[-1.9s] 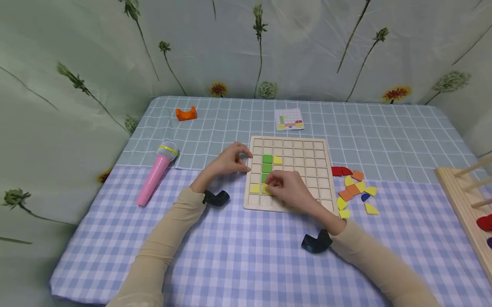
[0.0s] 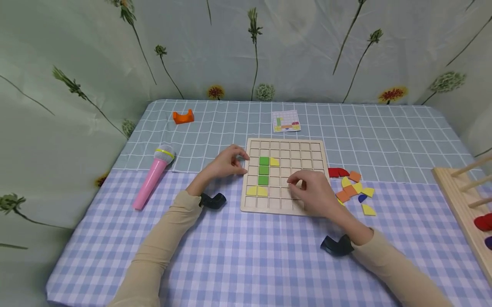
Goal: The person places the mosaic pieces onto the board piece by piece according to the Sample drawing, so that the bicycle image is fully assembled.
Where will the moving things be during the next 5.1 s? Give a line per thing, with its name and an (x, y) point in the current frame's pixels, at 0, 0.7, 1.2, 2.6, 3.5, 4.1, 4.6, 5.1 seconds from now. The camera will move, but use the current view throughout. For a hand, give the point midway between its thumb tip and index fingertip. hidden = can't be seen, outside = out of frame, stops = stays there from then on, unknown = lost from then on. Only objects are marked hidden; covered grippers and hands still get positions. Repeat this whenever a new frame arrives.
yellow quarter-circle mosaic piece: (346, 182) (346, 182) (346, 182) (333, 183) (290, 194) (264, 198) (253, 201) (251, 199)
right hand: (287, 185) (339, 178) (349, 180) (333, 187) (290, 196) (263, 200) (251, 203) (250, 202)

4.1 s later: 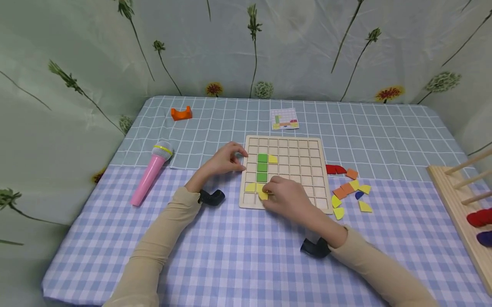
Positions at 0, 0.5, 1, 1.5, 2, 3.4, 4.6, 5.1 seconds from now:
yellow quarter-circle mosaic piece: (263, 195) (251, 198) stops
right hand: (262, 197) (250, 200) (248, 199) (246, 193) (246, 193) (315, 187) (352, 188) (355, 189)

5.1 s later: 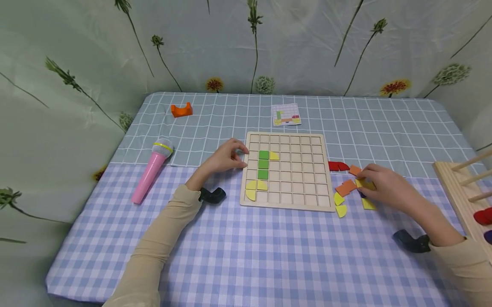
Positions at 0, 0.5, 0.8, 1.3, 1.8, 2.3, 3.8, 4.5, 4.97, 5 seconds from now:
yellow quarter-circle mosaic piece: (359, 183) (359, 183) (349, 185) (319, 190) (292, 194) (271, 195) (261, 195) stops
right hand: (358, 187) (357, 186) (348, 190) (318, 194) (289, 196) (268, 199) (260, 197) (297, 186) (332, 180) (334, 179)

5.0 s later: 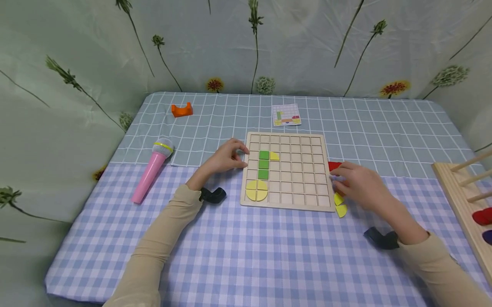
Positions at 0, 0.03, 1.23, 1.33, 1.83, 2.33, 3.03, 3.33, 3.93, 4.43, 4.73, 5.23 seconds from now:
orange square mosaic piece: hidden hidden (355, 169) (355, 170) (356, 171) (342, 176) (310, 180) (298, 181) (281, 185) (275, 186) stops
right hand: (332, 180) (334, 180) (358, 172) (358, 173) (360, 175) (345, 179) (314, 183) (299, 183) (281, 187) (274, 187) (274, 188) (294, 184)

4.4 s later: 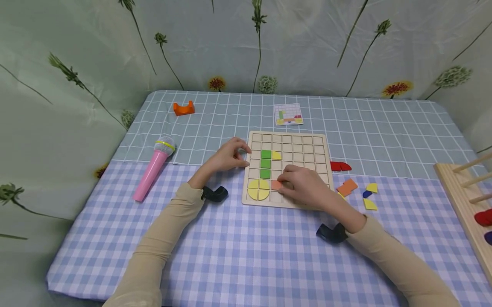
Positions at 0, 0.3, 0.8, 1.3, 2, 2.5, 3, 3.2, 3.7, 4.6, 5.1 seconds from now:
orange square mosaic piece: (350, 184) (350, 184) (350, 184) (350, 184) (351, 184) (354, 188) (342, 186) (332, 185) (309, 186) (290, 185) (288, 185)
right hand: (276, 187) (276, 187) (296, 183) (322, 184) (347, 187) (350, 190) (337, 188) (327, 187) (305, 188) (284, 187) (282, 187)

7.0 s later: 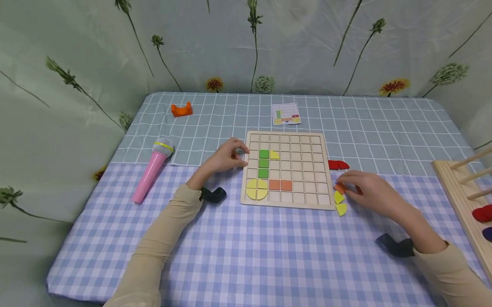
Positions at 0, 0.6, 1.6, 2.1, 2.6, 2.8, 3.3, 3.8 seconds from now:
orange square mosaic piece: (340, 188) (344, 190) (326, 186) (312, 185) (301, 186) stops
right hand: (340, 190) (343, 195) (325, 190) (312, 188) (301, 189) (298, 188) (305, 187) (342, 184)

